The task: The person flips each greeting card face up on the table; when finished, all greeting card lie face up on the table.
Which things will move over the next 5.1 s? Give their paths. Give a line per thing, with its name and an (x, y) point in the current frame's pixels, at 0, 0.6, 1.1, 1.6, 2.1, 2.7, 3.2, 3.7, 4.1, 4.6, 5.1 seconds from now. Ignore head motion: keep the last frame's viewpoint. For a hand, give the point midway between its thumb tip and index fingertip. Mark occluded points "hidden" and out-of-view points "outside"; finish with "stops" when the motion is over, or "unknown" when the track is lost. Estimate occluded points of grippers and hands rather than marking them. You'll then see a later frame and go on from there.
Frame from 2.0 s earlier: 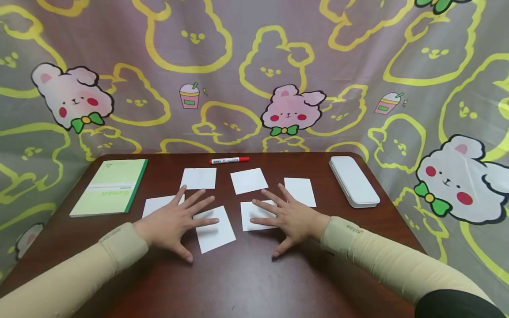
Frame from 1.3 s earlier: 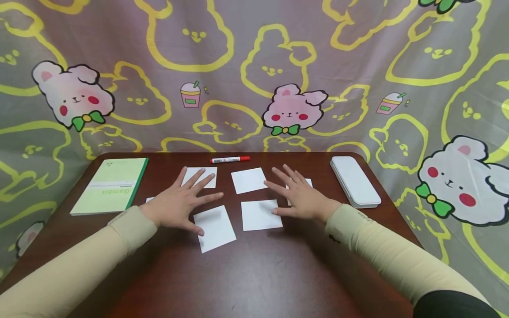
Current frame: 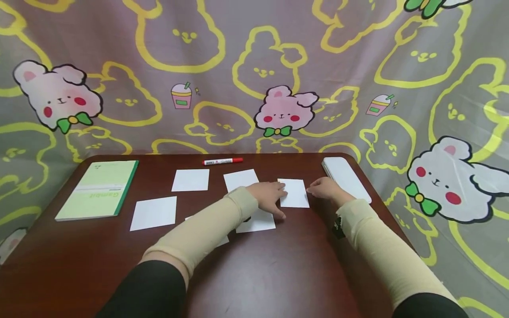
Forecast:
sunflower greeting card: (293, 193) (294, 191) (294, 190) (297, 182) (300, 179) (292, 173) (292, 159) (289, 177) (292, 178) (294, 183) (293, 184)
left hand: (284, 207) (283, 211) (280, 212) (280, 190) (280, 184) (276, 172) (274, 172) (270, 178) (272, 176) (279, 182) (277, 181)
right hand: (309, 188) (305, 191) (306, 188) (309, 179) (308, 175) (303, 176) (301, 172) (306, 173) (307, 177) (307, 184) (308, 184)

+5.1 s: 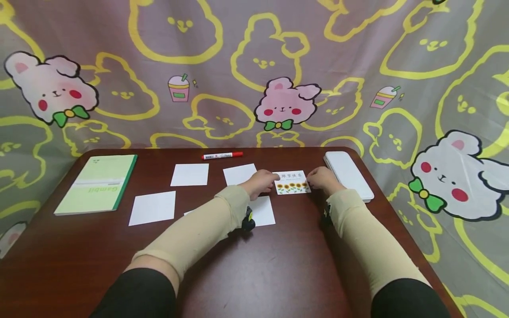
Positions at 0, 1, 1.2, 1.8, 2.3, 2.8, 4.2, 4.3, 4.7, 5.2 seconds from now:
red calligraphy greeting card: (240, 175) (241, 176) (241, 176) (240, 176) (245, 165) (244, 160) (235, 150) (233, 142) (234, 136) (240, 147)
left hand: (277, 177) (236, 192) (236, 192) (234, 193) (226, 171) (226, 163) (222, 147) (219, 142) (220, 141) (218, 147)
right hand: (309, 179) (260, 175) (259, 174) (255, 172) (263, 161) (262, 158) (257, 151) (256, 155) (245, 154) (255, 155)

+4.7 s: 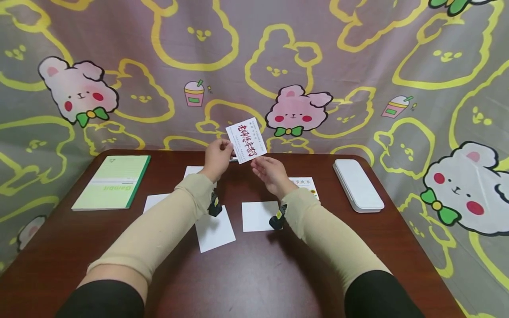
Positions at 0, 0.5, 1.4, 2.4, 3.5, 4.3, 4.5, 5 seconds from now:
red calligraphy greeting card: (247, 140) (251, 151) (250, 175) stops
plum blossom greeting card: (261, 216) (261, 216) (261, 216) (261, 216) (265, 214) (265, 200) (266, 195) (263, 187)
left hand: (232, 144) (229, 150) (234, 175) (238, 179) (250, 229) (245, 212) (244, 201) (243, 191)
right hand: (255, 158) (265, 159) (267, 172) (271, 174) (279, 209) (282, 192) (283, 188) (282, 187)

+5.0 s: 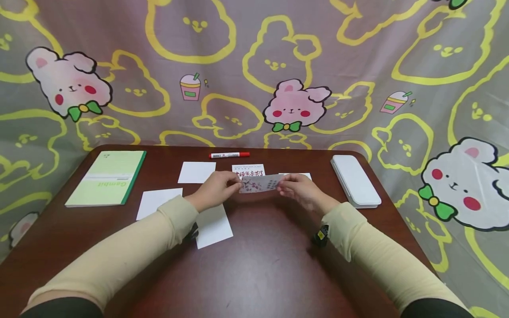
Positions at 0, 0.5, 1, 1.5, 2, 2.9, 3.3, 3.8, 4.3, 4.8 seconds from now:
plum blossom greeting card: (261, 184) (256, 188) (254, 181) (262, 152) (252, 170) (254, 198) (253, 201) (230, 205) stops
left hand: (241, 187) (240, 180) (247, 169) (242, 155) (233, 159) (238, 200) (237, 201) (199, 161) (194, 175) (198, 184)
right hand: (280, 183) (274, 185) (271, 175) (269, 172) (269, 180) (272, 200) (272, 201) (250, 177) (224, 170) (218, 178)

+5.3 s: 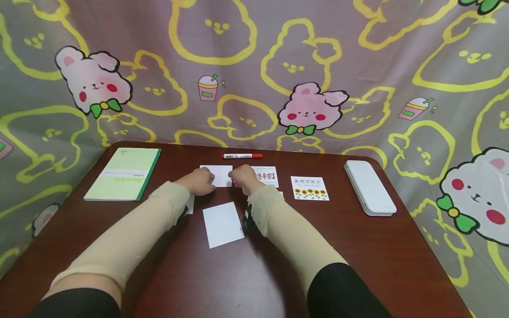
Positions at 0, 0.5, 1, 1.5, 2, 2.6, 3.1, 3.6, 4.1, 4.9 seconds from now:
pink carnation greeting card: (217, 176) (223, 171) (230, 163) (225, 162) (219, 170) stops
sunflower greeting card: (188, 205) (188, 205) (188, 205) (188, 205) (188, 205) (188, 205) (188, 205) (188, 205) (176, 201) (176, 204)
left hand: (212, 183) (211, 179) (209, 165) (206, 161) (202, 168) (202, 175) (198, 173) (174, 197) (175, 210) (175, 212)
right hand: (228, 176) (236, 169) (247, 163) (243, 166) (237, 173) (232, 176) (232, 174) (209, 188) (193, 200) (187, 197)

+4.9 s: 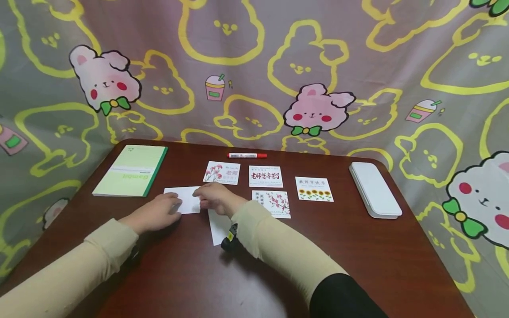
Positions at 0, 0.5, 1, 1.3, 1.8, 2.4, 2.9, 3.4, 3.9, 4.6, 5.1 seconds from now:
sunflower greeting card: (184, 200) (182, 198) (189, 189) (196, 184) (191, 177) (179, 189) (178, 195) (182, 193) stops
left hand: (180, 209) (179, 207) (170, 199) (174, 191) (168, 174) (158, 186) (158, 195) (161, 189) (192, 198) (199, 207) (219, 230)
right hand: (193, 195) (194, 193) (206, 183) (215, 178) (210, 181) (198, 192) (194, 195) (207, 188) (236, 195) (242, 206) (241, 209)

